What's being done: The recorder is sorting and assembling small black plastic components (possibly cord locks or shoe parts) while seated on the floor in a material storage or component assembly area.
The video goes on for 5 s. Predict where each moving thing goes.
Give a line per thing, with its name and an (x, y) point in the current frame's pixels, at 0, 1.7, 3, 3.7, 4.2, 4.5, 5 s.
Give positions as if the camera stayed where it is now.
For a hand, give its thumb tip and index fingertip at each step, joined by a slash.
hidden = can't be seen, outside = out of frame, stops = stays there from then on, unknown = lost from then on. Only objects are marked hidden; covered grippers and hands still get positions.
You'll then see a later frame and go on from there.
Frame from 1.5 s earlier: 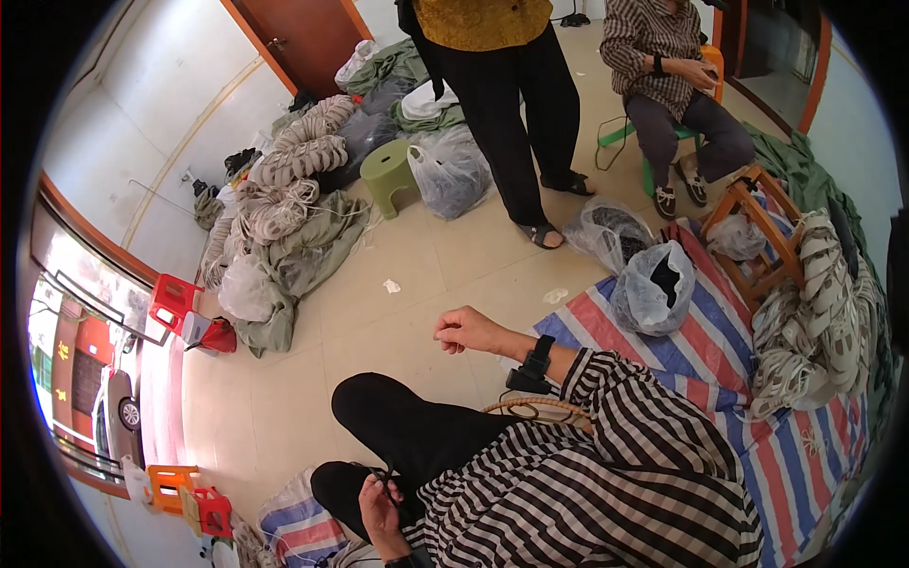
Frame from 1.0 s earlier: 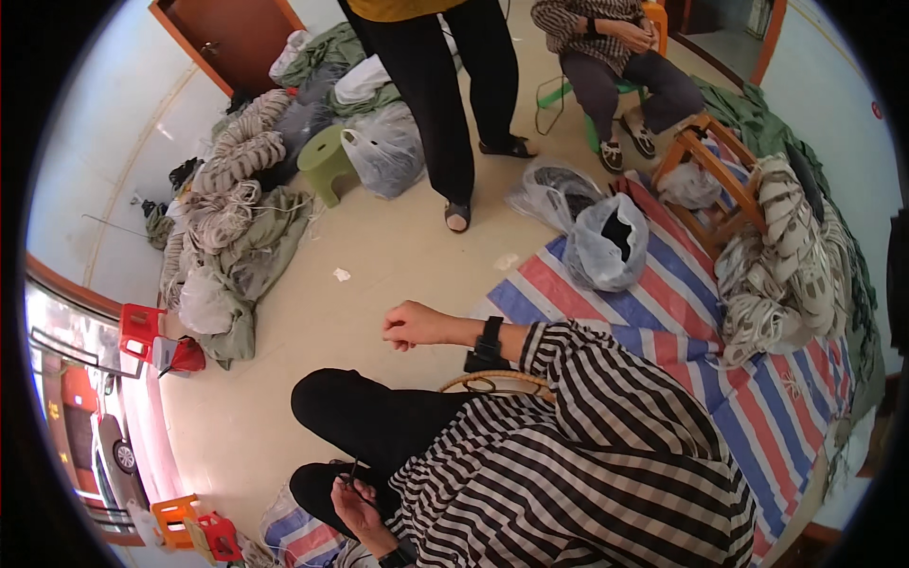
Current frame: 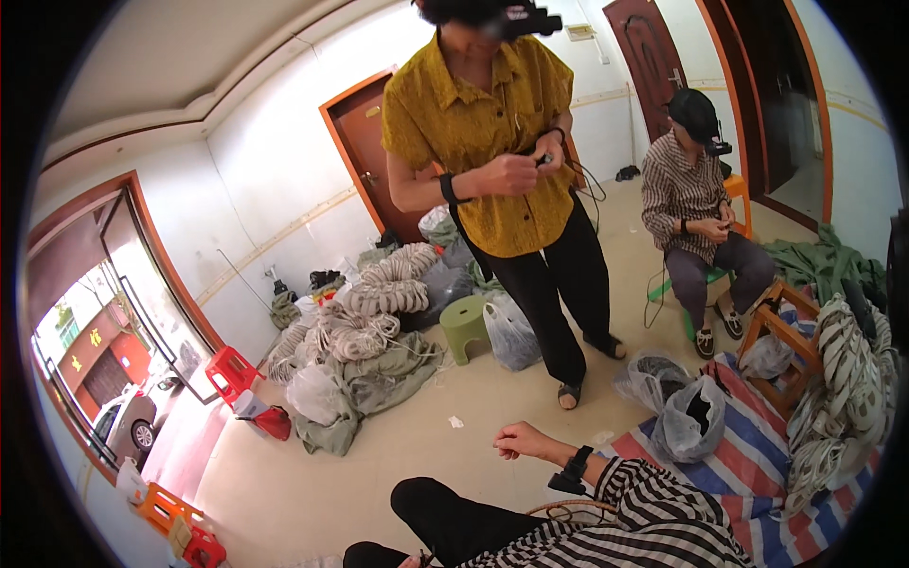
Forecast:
left hand: (416, 557)/outside (425, 561)/(434, 562) (416, 565)/(418, 564) outside/(418, 563) outside/(424, 565) outside/(415, 563) (407, 567)/(420, 564)
right hand: (495, 444)/(495, 449) (464, 454)/(466, 458) (461, 458)/(462, 462) (457, 455)/(458, 460) (460, 458)/(461, 462) (458, 456)/(459, 461) (514, 421)/(511, 427)

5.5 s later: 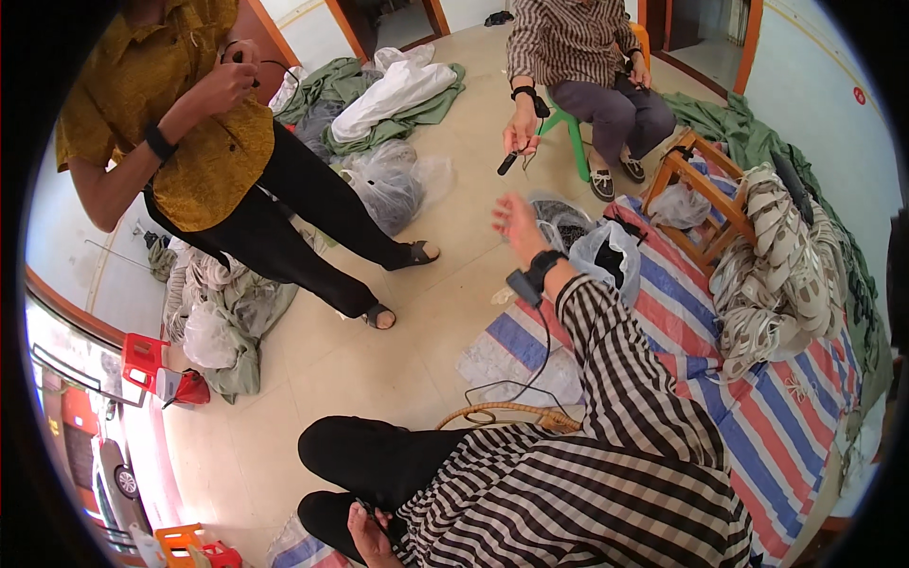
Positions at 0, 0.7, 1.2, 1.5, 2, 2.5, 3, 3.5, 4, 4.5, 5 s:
black strap with metal buckle: (369, 511) (371, 507) (384, 502) (332, 505) (350, 515) (341, 526) (332, 531) (337, 526) stops
black strap with rounded metal buckle: (507, 163) (478, 190) (341, 364) (356, 471) (353, 502) (331, 503) (317, 510) (323, 511) (319, 507) (321, 509) (328, 513)
left hand: (361, 510)/(362, 506) (364, 508)/(365, 505) (380, 505)/(382, 501) (331, 514)/(329, 499) (359, 514)/(355, 505) (348, 520)/(343, 515) (336, 531)/(332, 523) (341, 526)/(337, 515) stops
right hand: (509, 191)/(502, 197) (472, 198)/(464, 197) (363, 361)/(357, 370) (369, 457)/(381, 459) (344, 479)/(352, 480) (331, 483)/(336, 486) (312, 490)/(321, 501) (304, 480)/(322, 493) (301, 482)/(321, 494) (299, 486)/(323, 496) (308, 491)/(324, 502)

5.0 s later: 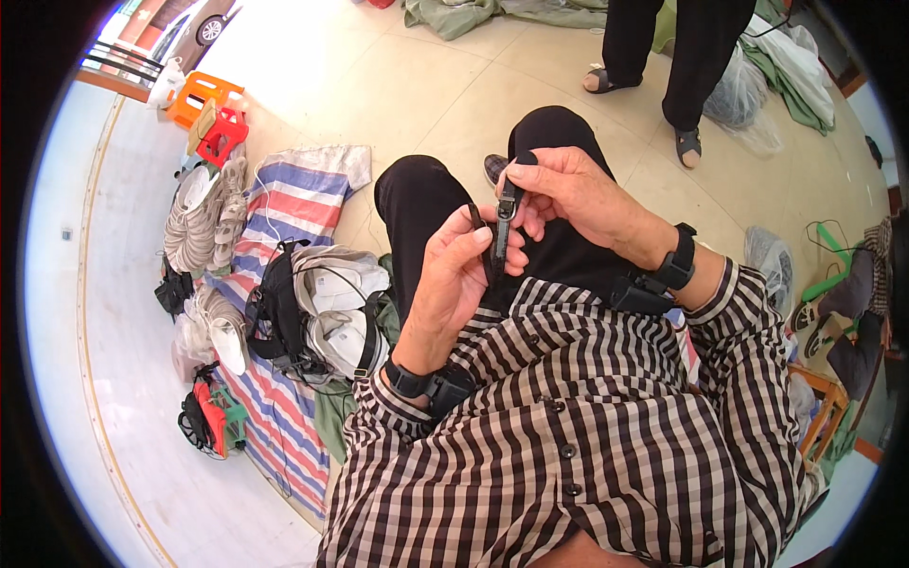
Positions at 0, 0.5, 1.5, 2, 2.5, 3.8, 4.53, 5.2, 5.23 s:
black strap with rounded metal buckle: (506, 212) (509, 206) (499, 207) (493, 200) (494, 204) (507, 215) (515, 210) (557, 221) (559, 220)
left hand: (483, 233)/(495, 217) (483, 236)/(497, 199) (489, 234)/(492, 205) (480, 236)/(485, 204) (489, 235)/(489, 203) (495, 236)/(499, 205) stops
right hand: (514, 167)/(507, 195) (517, 159)/(508, 184) (511, 164)/(502, 182) (511, 179)/(494, 176) (509, 196)/(500, 192) (518, 186)/(517, 202) (531, 182)/(528, 198) (567, 205)/(574, 212) (568, 204)/(575, 207)

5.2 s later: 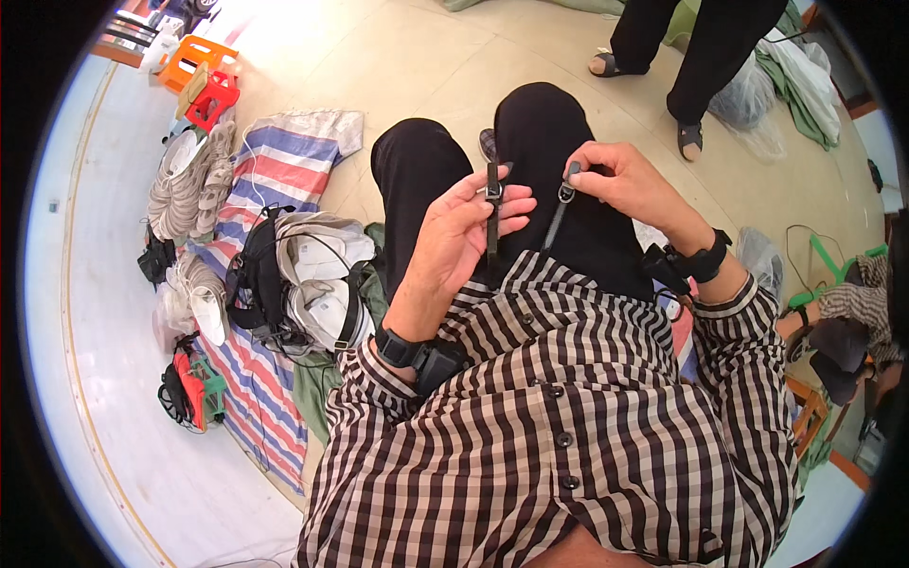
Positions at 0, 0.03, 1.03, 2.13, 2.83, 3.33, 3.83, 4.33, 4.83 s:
black strap with metal buckle: (493, 203) (493, 202) (525, 199) (540, 202) (527, 218) (519, 205) (523, 221) (518, 217) (527, 240)
black strap with rounded metal buckle: (564, 197) (566, 197) (583, 158) stops
left hand: (490, 200)/(505, 170) (490, 201)/(506, 170) (518, 195)/(528, 174) (530, 206)/(536, 196) (520, 193)/(529, 207) (514, 186)/(519, 197) (513, 187)/(524, 201) (509, 186)/(532, 187) (521, 215)/(517, 208)
right hand: (574, 182)/(580, 190) (576, 181)/(582, 185) (581, 177)/(573, 163) (562, 191)/(562, 184) (543, 215)/(544, 203) (546, 250)/(540, 228) (544, 222)/(529, 197) (543, 214)/(544, 202) (540, 233)/(547, 221)

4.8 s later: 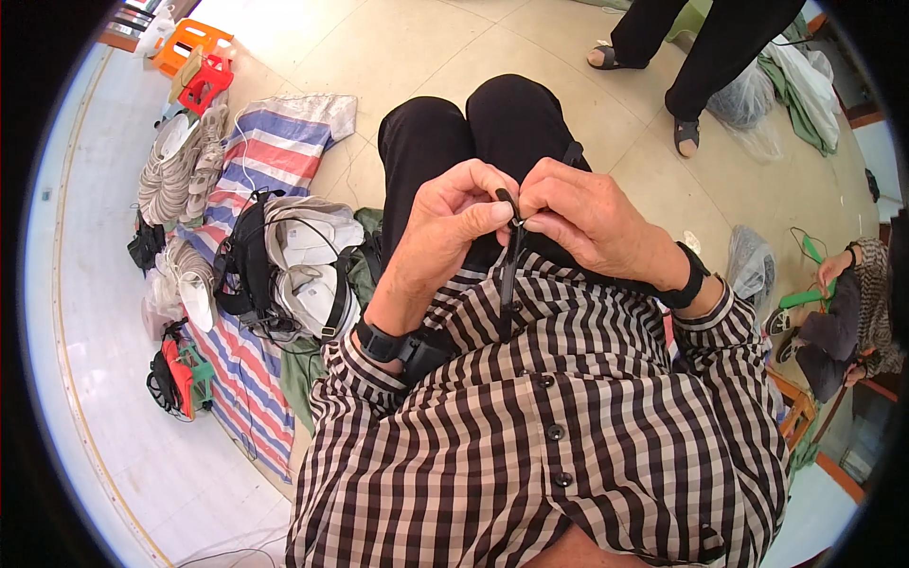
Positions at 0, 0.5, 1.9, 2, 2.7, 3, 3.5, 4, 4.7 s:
black strap with metal buckle: (516, 230) (518, 224) (538, 252) (535, 249) (530, 251) (531, 253) (522, 233) (529, 253) (537, 229)
left hand: (510, 205)/(507, 198) (508, 206)/(500, 196) (536, 238)/(534, 232) (536, 235)/(533, 229) (531, 238)/(528, 233) (534, 246)/(532, 241) (511, 214)/(510, 205) (504, 255)/(504, 254) (517, 245)/(506, 209)
right hand: (529, 223)/(536, 212) (535, 219)/(540, 207) (539, 242)/(537, 245) (538, 237)/(536, 243) (540, 247)/(531, 244) (543, 257)/(536, 257) (547, 238)/(538, 224) (553, 252)/(554, 246) (554, 229)/(552, 215)

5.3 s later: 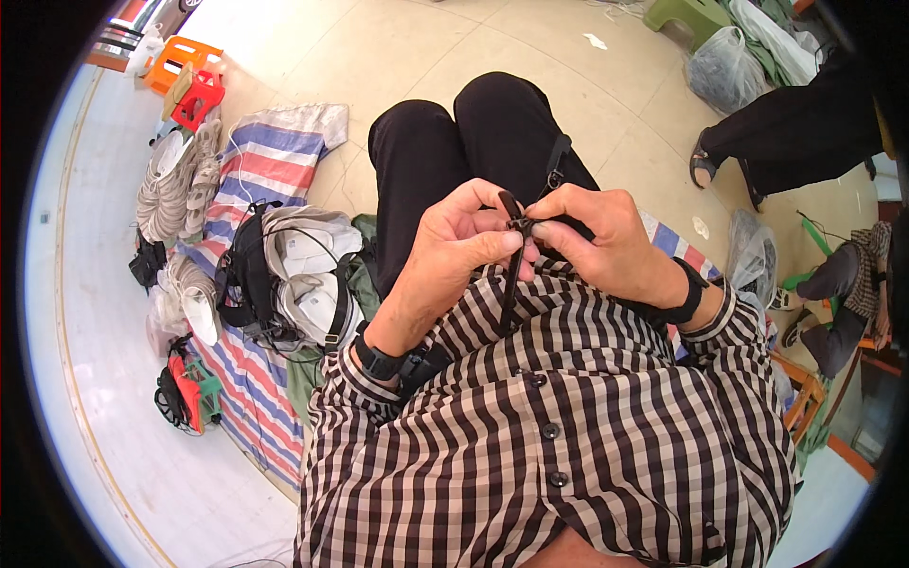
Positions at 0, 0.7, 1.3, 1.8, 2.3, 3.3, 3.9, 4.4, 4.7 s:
black strap with metal buckle: (520, 230) (521, 234) (521, 245) (522, 248) (518, 246) (527, 260) (549, 265) (507, 239) (509, 239)
left hand: (519, 236)/(515, 211) (515, 236)/(504, 218) (518, 248)/(514, 232) (521, 245)/(516, 231) (504, 257)/(512, 247) (516, 243)/(516, 240) (531, 250)/(528, 244) (480, 229)/(481, 221) (488, 224)/(482, 213)
right hand: (541, 229)/(539, 219) (539, 223)/(537, 226) (534, 226)/(537, 234) (534, 219)/(536, 220) (528, 226)/(533, 232) (536, 252)/(531, 252) (527, 266)/(527, 268) (524, 251)/(512, 221) (520, 261)/(517, 240)

